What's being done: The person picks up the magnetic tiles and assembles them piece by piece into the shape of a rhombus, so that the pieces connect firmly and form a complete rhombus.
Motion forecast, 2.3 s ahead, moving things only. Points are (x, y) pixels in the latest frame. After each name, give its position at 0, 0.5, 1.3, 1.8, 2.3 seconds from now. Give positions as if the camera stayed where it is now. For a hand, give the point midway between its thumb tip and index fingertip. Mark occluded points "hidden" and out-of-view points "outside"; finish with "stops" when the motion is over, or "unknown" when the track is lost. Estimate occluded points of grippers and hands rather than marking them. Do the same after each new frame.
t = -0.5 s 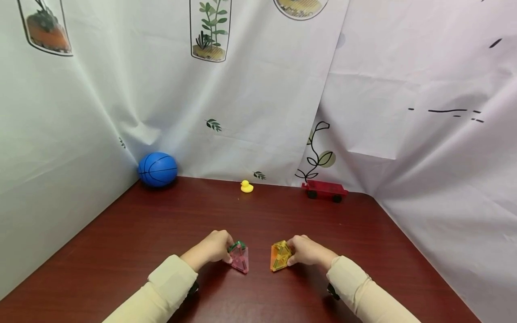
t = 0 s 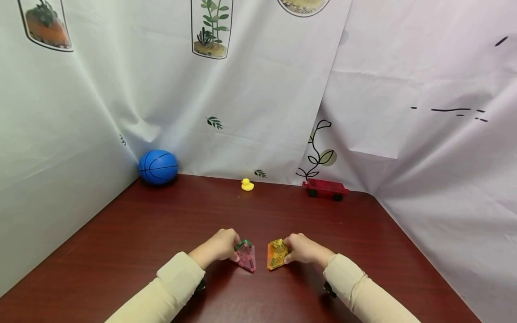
right hand: (280, 262) (277, 262) (273, 260) (272, 258) (271, 256)

